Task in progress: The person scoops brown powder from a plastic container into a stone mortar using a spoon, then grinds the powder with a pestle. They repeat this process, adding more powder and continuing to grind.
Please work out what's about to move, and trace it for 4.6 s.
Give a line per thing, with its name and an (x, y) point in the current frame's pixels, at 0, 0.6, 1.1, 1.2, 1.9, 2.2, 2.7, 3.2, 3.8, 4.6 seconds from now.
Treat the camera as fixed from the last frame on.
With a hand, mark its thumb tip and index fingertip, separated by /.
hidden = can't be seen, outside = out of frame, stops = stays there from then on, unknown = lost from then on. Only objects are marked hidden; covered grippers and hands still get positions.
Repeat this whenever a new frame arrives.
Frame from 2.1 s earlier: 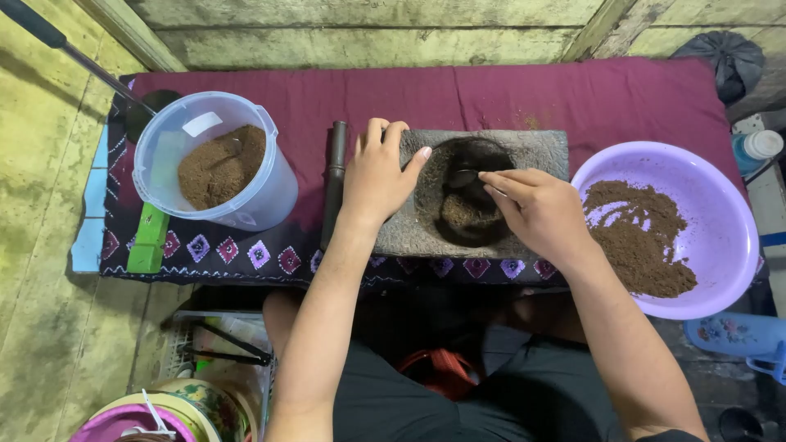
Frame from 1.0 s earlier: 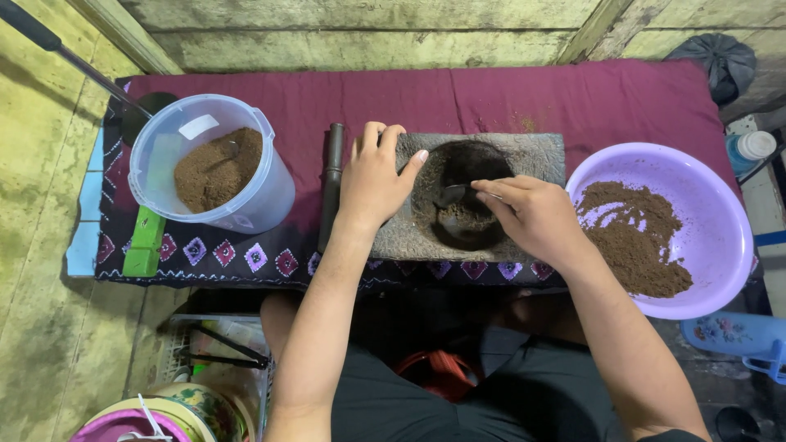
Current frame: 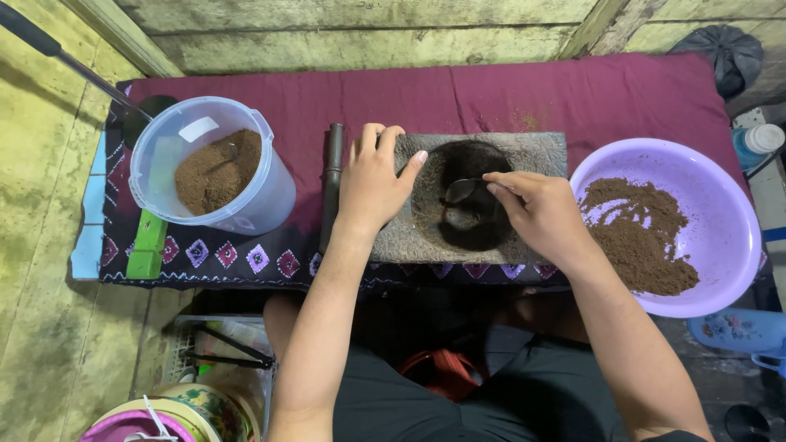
metal spoon: (481, 182) (482, 189) (482, 186) (477, 185) (481, 179) (478, 179) (482, 184) (497, 186) (489, 194) (487, 192)
right hand: (496, 186)/(484, 182) (492, 193)/(484, 184) (493, 188)/(485, 179) (489, 190)/(480, 180) (494, 188)/(483, 181) (493, 189)/(480, 181) (493, 190)/(485, 182) (506, 178)/(504, 174) (497, 188)/(491, 180) (491, 183)/(491, 176)

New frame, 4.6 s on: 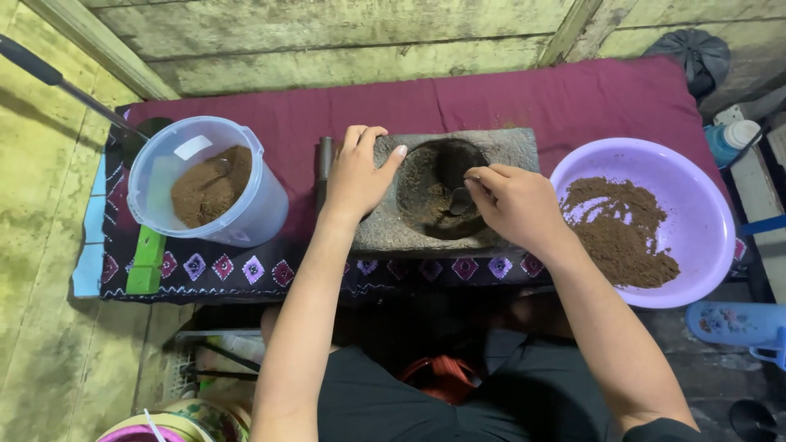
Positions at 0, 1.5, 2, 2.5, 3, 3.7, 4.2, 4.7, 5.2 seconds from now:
metal spoon: (467, 193) (463, 180) (467, 183) (484, 156) (328, 143) (316, 195) (332, 185) (476, 165) (417, 157)
translucent plastic container of brown powder: (206, 182) (200, 186) (218, 213) (231, 196) (289, 210) (296, 211) (284, 209) (268, 213) (267, 223)
left hand: (406, 150)/(386, 136) (214, 211)/(194, 211) (256, 260)/(163, 256) (273, 287)/(149, 261) (325, 301)/(199, 257) (326, 306)/(208, 259) (321, 292)/(198, 254) (308, 286)/(190, 263) (306, 292)/(186, 269)
right hand: (470, 184)/(469, 178) (469, 175)/(463, 169) (474, 170)/(472, 167) (521, 133)/(518, 139) (357, 151)/(343, 142) (325, 187)/(315, 192) (354, 167)/(343, 173) (499, 156)/(489, 155) (450, 182)/(437, 171)

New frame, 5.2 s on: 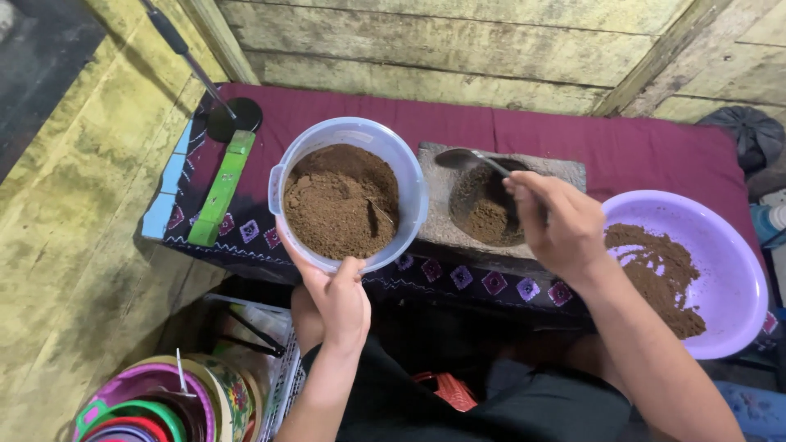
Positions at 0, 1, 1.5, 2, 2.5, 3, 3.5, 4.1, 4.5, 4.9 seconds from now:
metal spoon: (489, 162) (388, 195) (393, 190) (501, 179) (516, 171) (394, 193) (373, 192) (396, 179) (496, 178) (532, 185)
translucent plastic container of brown powder: (348, 194) (351, 215) (350, 209) (346, 205) (351, 202) (349, 213) (350, 218) (351, 208) (344, 206) (344, 201)
left hand: (369, 259)/(275, 218) (370, 287)/(287, 253) (374, 275)/(285, 238) (367, 266)/(279, 239) (376, 259)/(282, 230) (376, 280)/(296, 247) (380, 287)/(299, 258) (374, 275)/(287, 242) (370, 265)/(284, 238) (363, 271)/(281, 235)
right hand: (513, 189)/(504, 177) (397, 192)/(393, 189) (419, 182)/(405, 187) (533, 174)/(519, 176) (529, 204)/(519, 195) (409, 205)/(403, 200) (381, 187)/(372, 189) (415, 172)/(403, 175) (526, 173)/(513, 173) (548, 217)/(544, 207)

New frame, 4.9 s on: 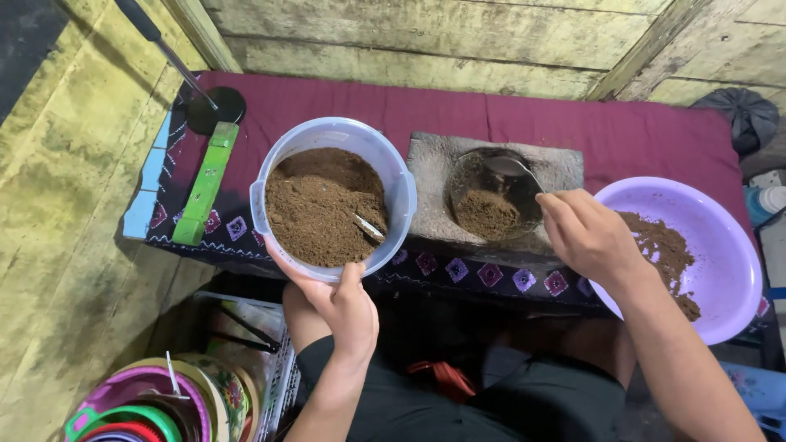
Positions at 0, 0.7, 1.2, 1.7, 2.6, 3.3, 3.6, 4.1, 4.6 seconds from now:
metal spoon: (529, 176) (360, 192) (371, 177) (417, 171) (463, 176) (348, 184) (361, 191) (422, 171) (523, 176)
translucent plastic container of brown powder: (334, 199) (334, 214) (332, 211) (331, 200) (333, 201) (331, 221) (327, 218) (329, 200) (312, 181)
left hand: (357, 272)/(268, 237) (367, 274)/(279, 256) (362, 268)/(276, 250) (354, 264)/(260, 239) (357, 269)/(266, 246) (358, 297)/(265, 262) (354, 294)/(263, 257) (355, 261)/(255, 235) (341, 227)/(254, 211)
right hand: (546, 209)/(543, 199) (373, 195)/(368, 194) (395, 170)/(385, 174) (446, 162)/(435, 163) (491, 211)/(482, 202) (352, 188)/(350, 184) (375, 190)/(371, 187) (449, 168)/(436, 169) (533, 206)/(525, 196)

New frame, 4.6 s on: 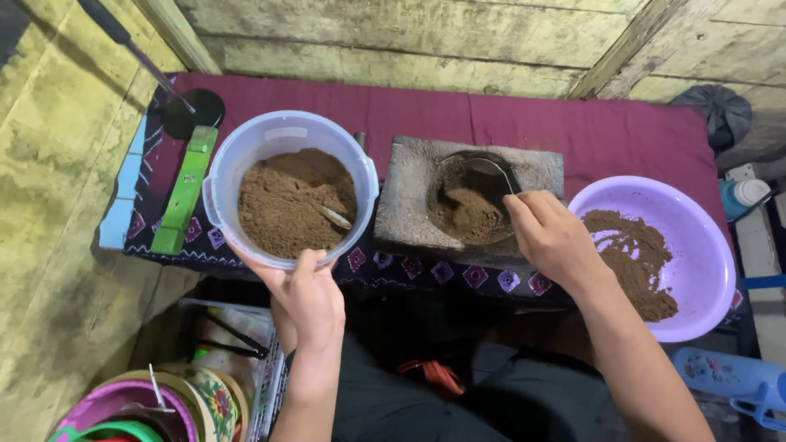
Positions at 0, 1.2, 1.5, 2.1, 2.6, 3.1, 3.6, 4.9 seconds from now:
metal spoon: (506, 179) (488, 208) (503, 192) (501, 200) (507, 224) (669, 222) (631, 280) (636, 294)
translucent plastic container of brown powder: (291, 190) (256, 173) stops
dark cylindrical pestle: (360, 141) (360, 141) (360, 141) (360, 141) (360, 141) (360, 141) (357, 178) (360, 116)
left hand: (322, 237)/(232, 222) (244, 198)/(217, 207) (333, 250)/(284, 233) (450, 250)/(458, 232) (494, 218)/(496, 216) (366, 176)/(368, 168) (368, 190)/(345, 189) (361, 139)/(356, 142)
right hand: (516, 209)/(507, 199) (503, 208)/(500, 206) (514, 193)/(510, 192) (523, 205)/(515, 197) (513, 231)/(511, 228) (699, 230)/(692, 225) (652, 286)/(651, 284) (642, 283)/(638, 276)

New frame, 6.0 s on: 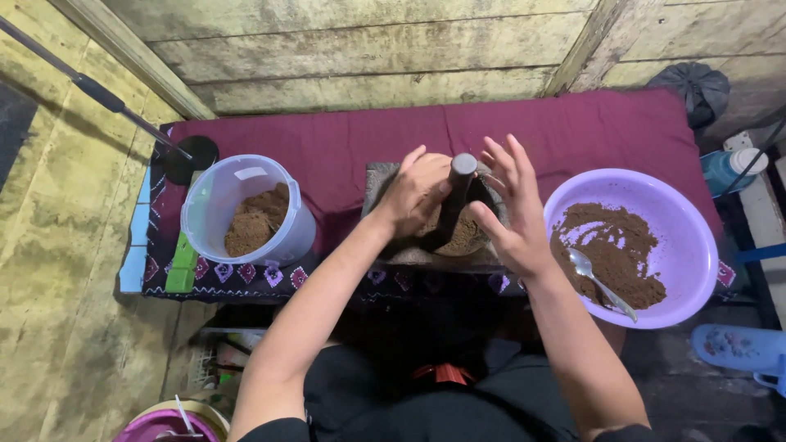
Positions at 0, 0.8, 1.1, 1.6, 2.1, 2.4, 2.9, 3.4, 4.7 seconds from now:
dark cylindrical pestle: (453, 203) (464, 222) (445, 220) (443, 221) (427, 224) (446, 212) (461, 218) (444, 232) (419, 220)
left hand: (454, 183)/(465, 177) (440, 190)/(414, 183) (438, 190)/(415, 177) (438, 185)/(415, 175) (438, 178)/(415, 168) (437, 181)/(415, 171) stops
right hand: (470, 201)/(511, 137) (560, 261)/(531, 272) (498, 226)/(482, 240) (502, 224)/(486, 238) (480, 221)/(473, 238) (533, 236)/(515, 246) (565, 236)/(538, 252) (534, 274)/(508, 277) (466, 229)/(458, 246)

